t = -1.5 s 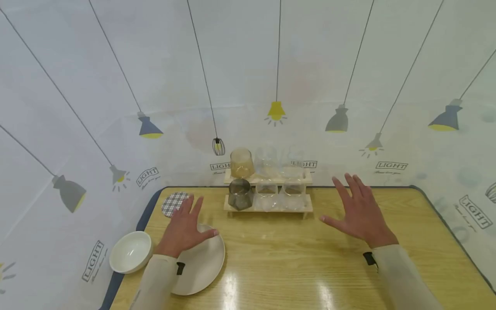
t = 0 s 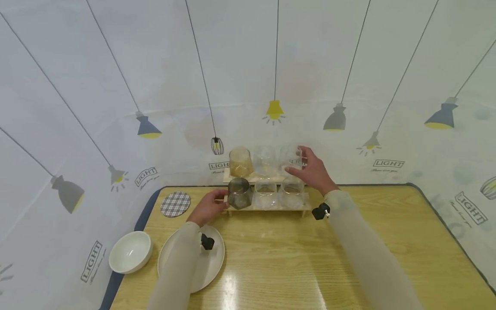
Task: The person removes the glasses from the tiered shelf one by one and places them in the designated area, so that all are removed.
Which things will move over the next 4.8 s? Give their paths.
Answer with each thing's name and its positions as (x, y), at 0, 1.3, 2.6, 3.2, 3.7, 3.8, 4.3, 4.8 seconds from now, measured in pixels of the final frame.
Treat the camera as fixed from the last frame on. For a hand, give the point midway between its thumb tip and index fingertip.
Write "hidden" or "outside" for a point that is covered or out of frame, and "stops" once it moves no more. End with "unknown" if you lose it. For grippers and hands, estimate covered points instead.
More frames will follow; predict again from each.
clear glass: (291, 161) (294, 171) (269, 229) stops
right hand: (290, 156) (294, 168) (270, 225) (268, 225) (272, 216) (273, 211) (275, 181) (273, 158)

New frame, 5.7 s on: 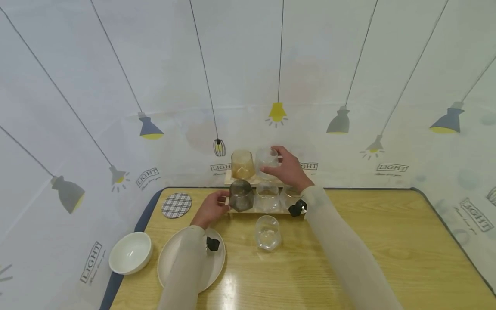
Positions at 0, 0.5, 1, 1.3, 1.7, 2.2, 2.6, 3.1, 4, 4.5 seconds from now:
clear faceted glass: (268, 162) (273, 161) (284, 177) (295, 197) (301, 218) (300, 232) stops
right hand: (266, 157) (272, 156) (284, 172) (295, 192) (299, 212) (296, 225) (296, 225) (300, 215) (273, 178) (249, 160)

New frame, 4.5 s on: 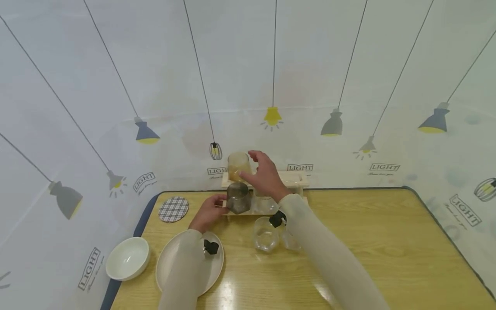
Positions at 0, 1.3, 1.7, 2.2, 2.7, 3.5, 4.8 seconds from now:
amber glass: (239, 167) (255, 164) (272, 173) (310, 197) (334, 219) (329, 228) (333, 231)
right hand: (246, 162) (254, 159) (270, 169) (306, 192) (328, 210) (323, 219) (303, 189)

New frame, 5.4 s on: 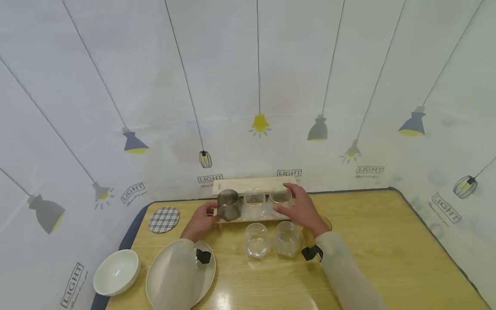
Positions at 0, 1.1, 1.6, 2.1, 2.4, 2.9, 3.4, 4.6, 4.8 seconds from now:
clear gold-rimmed glass: (281, 202) (285, 200) (280, 215) (271, 241) (265, 258) (259, 271) stops
right hand: (279, 193) (282, 193) (276, 208) (268, 234) (262, 251) (255, 264) (253, 267) (260, 227) (260, 218)

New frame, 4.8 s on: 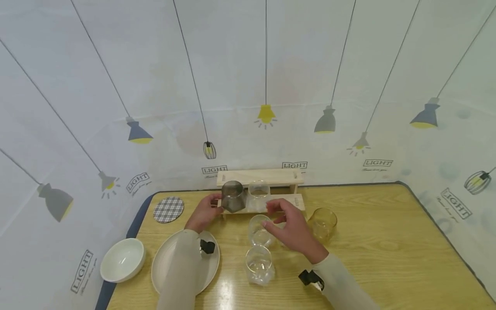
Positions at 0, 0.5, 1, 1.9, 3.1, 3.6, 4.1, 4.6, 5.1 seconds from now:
clear gold-rimmed glass: (260, 196) (260, 196) (259, 196) (261, 195) (290, 236) (294, 261) (291, 262) stops
right hand: (264, 211) (263, 190) (260, 190) (263, 191) (290, 232) (293, 253) (290, 255) (292, 251) (292, 234)

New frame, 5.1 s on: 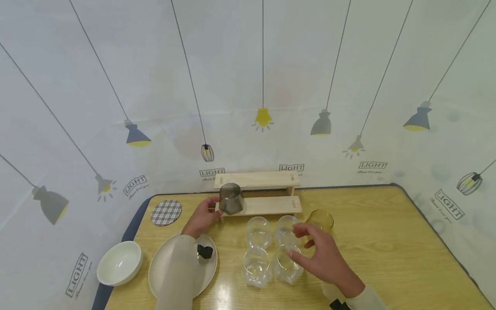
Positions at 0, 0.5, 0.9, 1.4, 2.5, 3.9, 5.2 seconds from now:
smoky gray glass: (231, 199) (231, 199) (231, 199) (231, 199) (231, 199) (283, 215) (325, 253)
right hand: (289, 235) (281, 216) (272, 200) (251, 188) (230, 193) (280, 207) (320, 242)

